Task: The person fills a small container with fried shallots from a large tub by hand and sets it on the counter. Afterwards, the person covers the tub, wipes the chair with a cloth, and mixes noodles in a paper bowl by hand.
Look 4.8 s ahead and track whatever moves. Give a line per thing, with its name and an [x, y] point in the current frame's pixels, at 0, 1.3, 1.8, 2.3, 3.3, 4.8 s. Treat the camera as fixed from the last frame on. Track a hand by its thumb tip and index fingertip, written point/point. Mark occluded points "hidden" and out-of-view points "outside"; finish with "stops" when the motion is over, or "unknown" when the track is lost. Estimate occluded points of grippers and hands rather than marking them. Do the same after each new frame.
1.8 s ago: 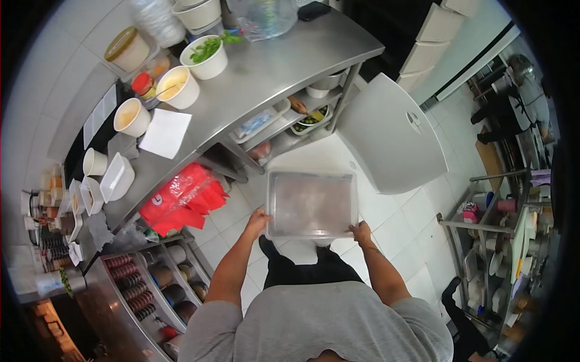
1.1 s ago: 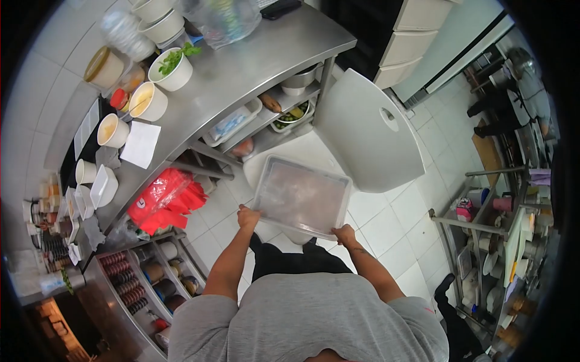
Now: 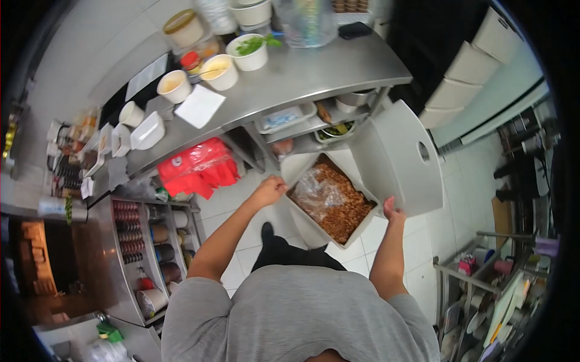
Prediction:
small white rectangular container: [148, 131] [331, 222] [353, 246] [334, 240] [340, 230] [342, 205]
crumpled clear plastic bag: [317, 193] [317, 193] [321, 193] [322, 196] [311, 196] [308, 183]
left hand: [285, 187]/[283, 185] [298, 202]/[296, 202] [302, 197]/[308, 193] [314, 202]/[320, 197] [315, 188]/[313, 183] [346, 209]/[357, 209]
right hand: [397, 206]/[393, 199] [350, 228]/[344, 222] [372, 255]/[365, 249] [353, 246]/[347, 241] [357, 235]/[353, 230] [364, 214]/[360, 210]

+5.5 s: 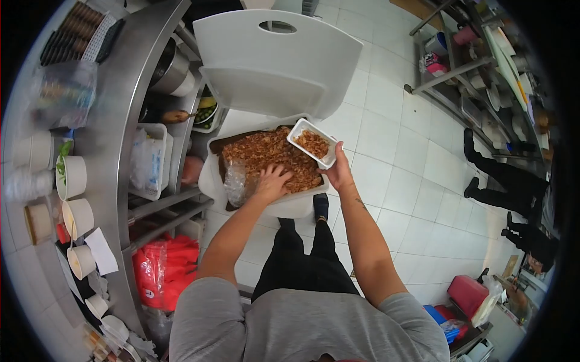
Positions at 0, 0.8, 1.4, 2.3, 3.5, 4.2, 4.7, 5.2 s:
small white rectangular container: [314, 143] [311, 145] [305, 148] [293, 151] [299, 151] [296, 151] [291, 152] [286, 152]
left hand: [285, 190]/[291, 174] [292, 170]/[296, 155] [273, 176]/[282, 163] [268, 153]/[274, 145] [266, 169]/[269, 160] [272, 149]/[278, 144] [273, 182]/[280, 172] [277, 162]/[278, 154]
right hand: [343, 141]/[329, 139] [341, 143]/[326, 139] [334, 144]/[325, 138] [318, 137]/[309, 138] [327, 140]/[320, 139] [324, 141]/[314, 139] unknown

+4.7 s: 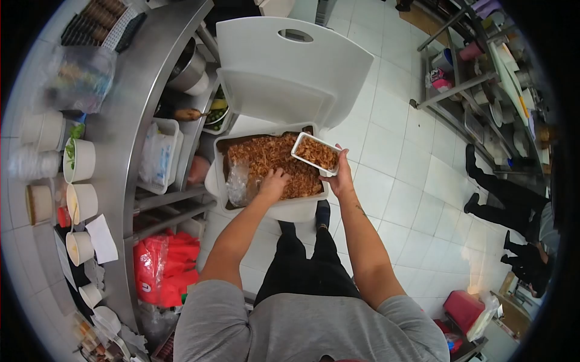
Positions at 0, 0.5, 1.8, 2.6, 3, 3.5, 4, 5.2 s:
small white rectangular container: [300, 155] [296, 155] [304, 153] [303, 154] [299, 153] [296, 159] [207, 178] [343, 169]
small white container with shallot remnants: [106, 319] [106, 319] [106, 319] [106, 319] [106, 319] [106, 319] [104, 319] [288, 179]
left hand: [280, 185]/[287, 175] [287, 163]/[288, 156] [272, 156]/[273, 148] [263, 175]/[264, 172] [262, 172]/[262, 171] [228, 214]/[229, 213] [107, 332]/[109, 335] [269, 193]/[272, 185]

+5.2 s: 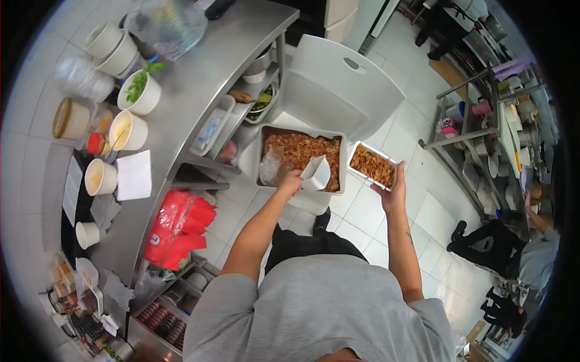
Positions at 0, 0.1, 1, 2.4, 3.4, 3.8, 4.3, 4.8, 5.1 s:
small white rectangular container: [372, 166] [377, 171] [363, 164] [348, 150] [351, 159] [355, 177] [345, 173] [346, 167] [342, 160]
small white container with shallot remnants: [315, 173] [313, 172] [313, 170] [232, 142] [127, 174] stops
small white plastic spoon: hidden hidden [321, 147] [321, 147] [321, 147] [321, 147] [314, 145] [311, 160] [300, 169]
left hand: [301, 178]/[303, 174] [299, 177]/[299, 172] [294, 166]/[298, 169] [219, 171]/[214, 168] [297, 150]/[301, 146] [312, 157]/[313, 155] [307, 159]/[307, 156] [305, 164]/[303, 157] [297, 171]/[296, 171]
right hand: [404, 162]/[385, 162] [406, 166]/[388, 167] [391, 155]/[373, 160] [376, 143]/[357, 146] [378, 152]/[361, 152] [380, 170]/[366, 169] [369, 161]/[354, 163] [368, 152]/[353, 155] [367, 144]/[350, 148]

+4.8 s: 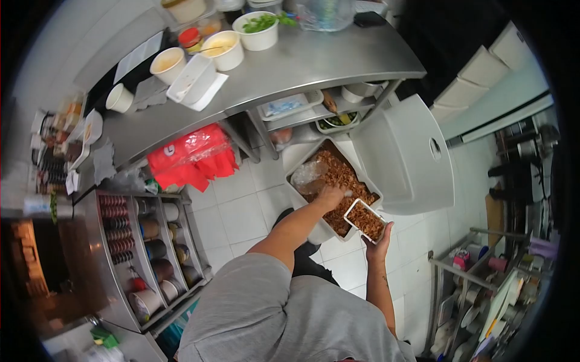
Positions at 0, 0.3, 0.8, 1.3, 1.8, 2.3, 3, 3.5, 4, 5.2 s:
small white rectangular container: [366, 221] [368, 214] [357, 193] [299, 165] [295, 160] [331, 185] [382, 229] [368, 230] [375, 234] [360, 206]
crumpled clear plastic bag: [309, 176] [309, 176] [309, 176] [309, 176] [309, 176] [309, 176] [309, 176] [320, 166] [324, 170] [324, 170]
small white plastic spoon: [346, 193] [334, 191] [142, 91] [151, 77] hidden hidden hidden hidden hidden hidden
left hand: [336, 194]/[339, 187] [327, 193]/[325, 193] [164, 97]/[162, 96] [165, 88]/[163, 86] [99, 102]/[96, 101] [277, 126]/[280, 119] [344, 211]/[350, 207] [322, 186]/[330, 174] [326, 198]/[338, 187] [361, 201]/[375, 206]
right hand: [393, 223]/[378, 217] [397, 216]/[381, 210] [389, 197]/[371, 191] [336, 161]/[319, 158] [327, 156]/[312, 155] [363, 193]/[353, 186] [407, 238]/[394, 230] [391, 241]/[380, 232] [395, 250]/[386, 239] [382, 215]/[373, 207]

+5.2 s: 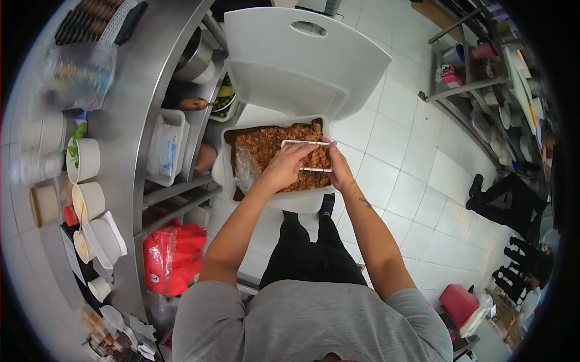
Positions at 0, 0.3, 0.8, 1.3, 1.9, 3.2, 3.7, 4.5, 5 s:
small white rectangular container: [307, 156] [316, 155] [327, 156] [317, 157] [297, 157] [310, 152] [298, 152] [298, 153] [307, 154]
left hand: [299, 160]/[315, 149] [281, 176]/[274, 179] [278, 171]/[268, 157] [271, 164]/[274, 156] [308, 164]/[312, 144] [273, 172]/[276, 164] [296, 157]/[299, 144] [314, 162]/[309, 140] [313, 161]/[310, 143]
right hand: [335, 142]/[321, 140] [345, 144]/[331, 141] [359, 149]/[344, 145] [347, 145]/[334, 143] [321, 138]/[309, 136] [335, 140]/[327, 138] [321, 136]/[313, 135] [321, 138]/[312, 135] [331, 138]/[321, 138]

